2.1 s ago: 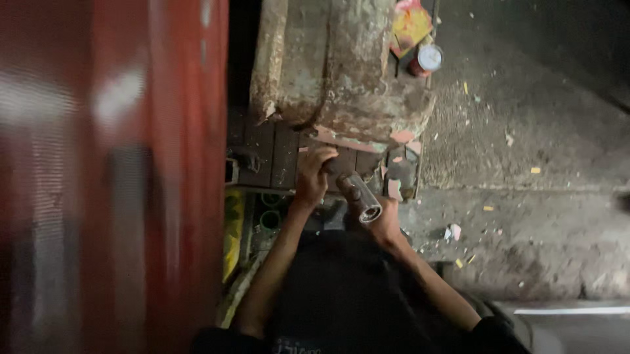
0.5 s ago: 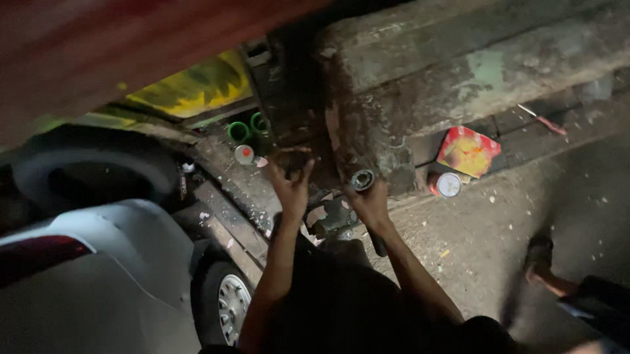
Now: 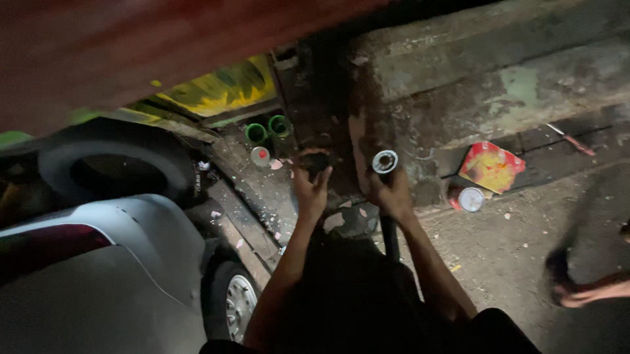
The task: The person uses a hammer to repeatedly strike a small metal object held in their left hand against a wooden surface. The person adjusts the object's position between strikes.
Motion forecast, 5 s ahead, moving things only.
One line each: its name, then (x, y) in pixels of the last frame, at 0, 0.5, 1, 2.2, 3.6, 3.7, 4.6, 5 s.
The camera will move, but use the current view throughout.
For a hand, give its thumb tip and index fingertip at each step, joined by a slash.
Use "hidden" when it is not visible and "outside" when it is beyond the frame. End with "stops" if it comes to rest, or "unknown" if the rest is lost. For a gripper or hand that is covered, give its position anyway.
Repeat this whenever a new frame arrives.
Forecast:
hammer with cylindrical metal head and black grip: (386, 193) (405, 180) (428, 187) (409, 150) (406, 140) (401, 143) (401, 125) (420, 112)
screwdriver with black and yellow handle: (316, 162) (327, 162) (336, 170) (327, 153) (326, 149) (325, 151) (348, 146) (339, 150)
left hand: (331, 166)/(315, 152) (344, 164)/(320, 152) (350, 170)/(327, 165) (340, 151)/(323, 144) (336, 144)/(324, 139) (337, 143)/(327, 141) (354, 143)/(343, 136) (350, 142)/(343, 138)
right hand: (371, 175)/(372, 172) (393, 165)/(389, 160) (413, 170)/(407, 172) (390, 135)/(388, 141) (382, 126)/(377, 132) (380, 133)/(376, 138) (366, 116)/(374, 124) (391, 100)/(394, 110)

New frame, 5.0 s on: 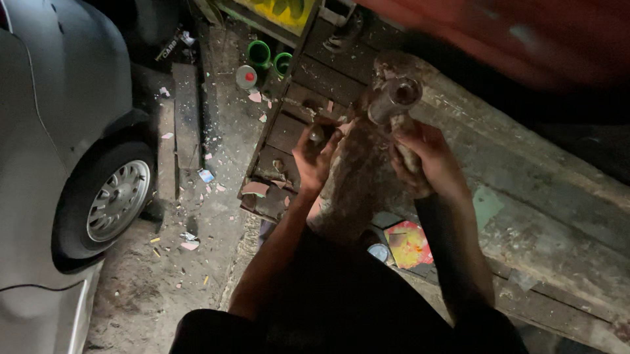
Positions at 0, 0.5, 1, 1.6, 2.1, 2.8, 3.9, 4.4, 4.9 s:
hammer with cylindrical metal head and black grip: (411, 162) (377, 174) (391, 176) (386, 203) (361, 235) (339, 198) (302, 203) (292, 210) (273, 198)
screwdriver with black and yellow handle: (323, 133) (323, 133) (322, 139) (274, 166) (229, 190) (237, 147) (310, 108) (333, 104) (336, 110)
left hand: (337, 134)/(334, 125) (336, 137)/(330, 121) (329, 140)/(327, 126) (276, 159)/(273, 150) (230, 183)/(231, 178) (248, 136)/(247, 133) (304, 121)/(319, 106) (326, 112)/(341, 101) (328, 119)/(345, 111)
right hand: (400, 132)/(394, 142) (349, 167)/(345, 150) (373, 159)/(376, 143) (373, 192)/(378, 182) (344, 218)/(345, 207) (329, 179)/(336, 173) (311, 188)/(326, 184) (301, 192)/(313, 194) (289, 182)/(304, 187)

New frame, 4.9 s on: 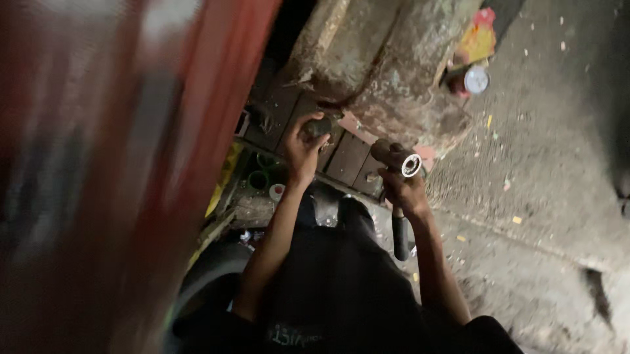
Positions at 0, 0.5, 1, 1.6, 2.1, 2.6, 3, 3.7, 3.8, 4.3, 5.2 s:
hammer with cylindrical metal head and black grip: (398, 189) (385, 203) (367, 199) (358, 206) (303, 192) (333, 192) (368, 199) (305, 177) (298, 177) (288, 193) (299, 199)
screwdriver with black and yellow handle: (319, 127) (324, 132) (323, 136) (322, 133) (322, 125) (319, 127) (314, 122) (316, 122) (315, 123) (313, 125) (333, 132)
left hand: (327, 135)/(320, 118) (330, 143)/(317, 129) (330, 148)/(318, 133) (328, 137)/(321, 126) (307, 132)/(309, 117) (315, 127)/(314, 117) (317, 128)/(310, 115) (316, 126)/(311, 112) (316, 127)/(311, 113) (318, 131)/(313, 118) (335, 132)/(331, 136)
right hand: (383, 173)/(389, 159) (372, 188)/(379, 173) (354, 183)/(359, 186) (347, 206)/(346, 184) (294, 191)/(292, 157) (331, 199)/(319, 164) (362, 210)/(363, 178) (315, 208)/(310, 198) (305, 207)/(301, 195) (297, 221)/(288, 204) (310, 233)/(305, 202)

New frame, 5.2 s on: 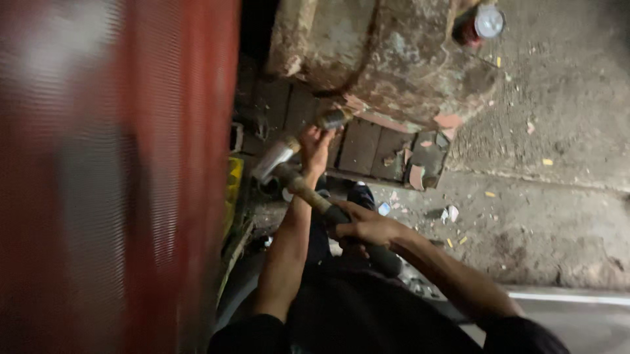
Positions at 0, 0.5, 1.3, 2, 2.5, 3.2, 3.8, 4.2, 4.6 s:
hammer with cylindrical metal head and black grip: (317, 202) (322, 206) (320, 211) (326, 213) (306, 220) (297, 216) (307, 215) (331, 213) (395, 193)
screwdriver with black and yellow handle: (335, 118) (312, 121) (313, 125) (309, 129) (314, 129) (314, 127) (307, 128) (306, 129) (305, 122)
left hand: (337, 118)/(334, 123) (312, 128)/(303, 114) (319, 133)/(305, 117) (314, 137)/(302, 123) (323, 131)/(309, 118) (325, 129)/(312, 113) (329, 127)/(322, 113) (309, 130)/(303, 122) (321, 123)/(309, 110)
right hand: (337, 235)/(323, 202) (341, 246)/(326, 222) (340, 251)/(319, 222) (349, 251)/(332, 220) (334, 254)/(314, 231) (308, 244)/(297, 227) (322, 250)/(309, 231) (353, 258)/(335, 219) (394, 229)/(393, 216)

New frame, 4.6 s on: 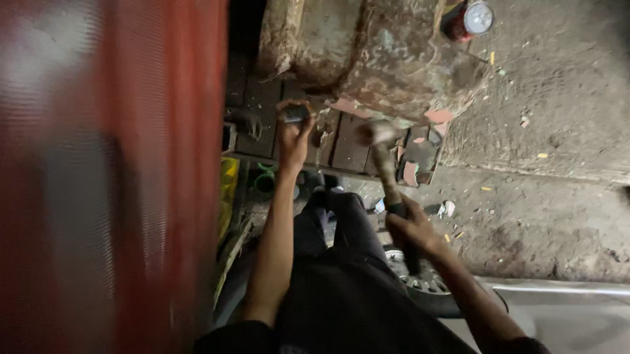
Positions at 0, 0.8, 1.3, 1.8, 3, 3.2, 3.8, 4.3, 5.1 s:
hammer with cylindrical metal head and black grip: (389, 185) (391, 189) (388, 185) (358, 189) (325, 191) (312, 203) (313, 187) (315, 187) (308, 197)
screwdriver with black and yellow handle: (296, 114) (295, 113) (304, 126) (306, 111) (301, 119) (305, 120) (309, 122) (305, 117) (314, 124)
left hand: (312, 115)/(300, 102) (309, 112)/(292, 100) (302, 127)/(302, 114) (309, 120)/(319, 108) (308, 123)/(322, 113) (312, 125)/(325, 116) (310, 124)/(328, 121) (313, 117)/(325, 116) (320, 121)/(334, 116)
right hand: (388, 220)/(387, 207) (388, 218)/(391, 208) (383, 213)/(387, 194) (365, 215)/(368, 197) (337, 203)/(333, 186) (331, 208)/(323, 195) (331, 197)/(323, 181) (329, 200)/(325, 179) (324, 212)/(316, 187)

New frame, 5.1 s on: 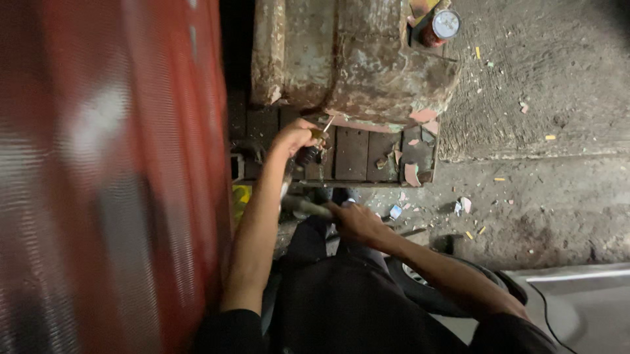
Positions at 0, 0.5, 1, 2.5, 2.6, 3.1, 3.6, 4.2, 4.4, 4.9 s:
hammer with cylindrical metal head and black grip: (320, 211) (349, 202) (375, 178) (402, 196) (401, 197) (398, 202) (371, 198) (370, 201) (365, 201) (360, 195)
screwdriver with black and yellow handle: (315, 143) (308, 142) (320, 152) (323, 133) (325, 135) (325, 142) (333, 143) (341, 146) stops
left hand: (320, 139)/(332, 132) (314, 139)/(315, 123) (319, 155)/(330, 130) (326, 136)/(327, 120) (328, 139)/(329, 125) (328, 136)/(331, 130) (327, 148)/(344, 140) (342, 157)/(354, 152) (342, 151)/(352, 147) (336, 147)/(348, 146)
right hand: (337, 223)/(327, 200) (362, 221)/(355, 202) (361, 181)/(363, 183) (388, 182)/(392, 176) (389, 184)/(393, 175) (384, 190)/(388, 169) (363, 209)/(368, 190) (362, 215)/(369, 197) (361, 211)/(367, 196) (366, 207)/(366, 196)

